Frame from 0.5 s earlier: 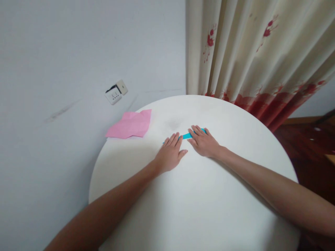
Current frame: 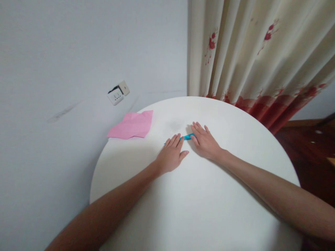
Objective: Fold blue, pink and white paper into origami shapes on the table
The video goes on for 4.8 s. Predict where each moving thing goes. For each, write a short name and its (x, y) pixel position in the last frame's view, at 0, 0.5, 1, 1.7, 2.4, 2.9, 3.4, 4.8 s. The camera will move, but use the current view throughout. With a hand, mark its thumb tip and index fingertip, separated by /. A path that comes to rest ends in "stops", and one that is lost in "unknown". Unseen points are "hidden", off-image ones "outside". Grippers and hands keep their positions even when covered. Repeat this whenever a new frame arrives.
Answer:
right hand: (191, 137)/(190, 126) (186, 145)/(185, 134) unknown

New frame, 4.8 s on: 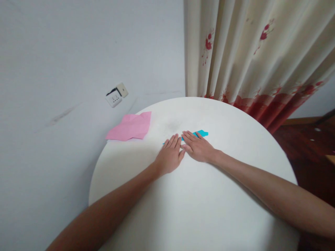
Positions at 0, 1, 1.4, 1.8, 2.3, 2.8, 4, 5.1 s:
blue paper airplane: (187, 137) (191, 135) (185, 132) (184, 135) (183, 136) (186, 135) (186, 133) (218, 111)
left hand: (183, 151)/(182, 139) (177, 146)/(180, 139) (177, 145)/(179, 141) (179, 145)/(181, 137) (185, 148)/(189, 140) (184, 144)/(189, 139) (180, 142)/(184, 140) (180, 142)/(183, 142)
right hand: (182, 146)/(181, 135) (204, 123)/(202, 120) (206, 120)/(202, 118) (205, 120)/(201, 119) (195, 131)/(192, 130) (191, 137)/(187, 138) (193, 154)/(192, 155) (222, 126)/(225, 123)

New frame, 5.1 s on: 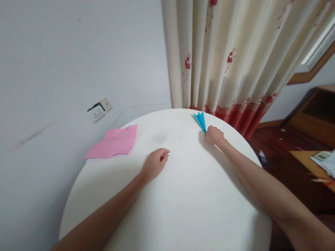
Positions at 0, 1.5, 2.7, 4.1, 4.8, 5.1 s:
blue paper airplane: (201, 121) (211, 120) stops
right hand: (205, 134)/(208, 132) (197, 130)/(195, 126) unknown

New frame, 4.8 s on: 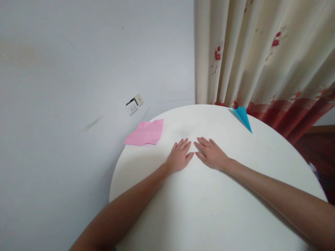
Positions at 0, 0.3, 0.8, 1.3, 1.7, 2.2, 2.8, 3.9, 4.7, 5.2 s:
pink paper sheet: (146, 133) (146, 133) (146, 133) (145, 133) (145, 132) (182, 148) (190, 151) (192, 151) (193, 143) (196, 153)
left hand: (193, 153)/(191, 143) (192, 152)/(192, 143) (160, 139)/(158, 128) (157, 146)/(161, 133) (153, 140)/(156, 137) (200, 160)/(203, 150) (188, 157)/(189, 142) (185, 149)/(186, 149) (175, 132)/(175, 135) (186, 147)/(189, 141)

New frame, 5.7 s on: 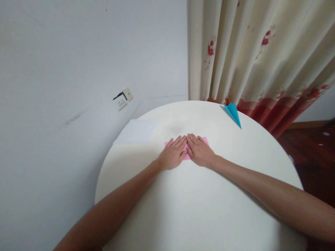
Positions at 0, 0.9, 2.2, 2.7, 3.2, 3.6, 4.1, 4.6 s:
pink paper sheet: (187, 149) (187, 148) (181, 140) stops
left hand: (186, 151)/(189, 139) (186, 150)/(188, 138) (180, 139)/(184, 132) (180, 143)/(183, 133) stops
right hand: (187, 148)/(186, 137) (188, 147)/(188, 137) (182, 137)/(183, 129) (181, 138)/(181, 130) (182, 139)/(182, 130) (188, 137)/(191, 128) (185, 138)/(183, 128) (182, 142)/(181, 132)

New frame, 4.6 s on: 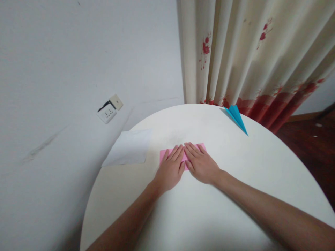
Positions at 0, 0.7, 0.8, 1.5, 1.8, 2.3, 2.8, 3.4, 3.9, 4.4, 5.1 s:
right hand: (186, 161)/(184, 147) (185, 159)/(183, 146) (186, 158)/(184, 145) (194, 152)/(192, 142) (191, 155)/(187, 146) (193, 153)/(190, 144) (195, 152)/(193, 139) (194, 155)/(185, 152) (186, 159)/(185, 167) (194, 162)/(186, 149) (182, 168)/(181, 153)

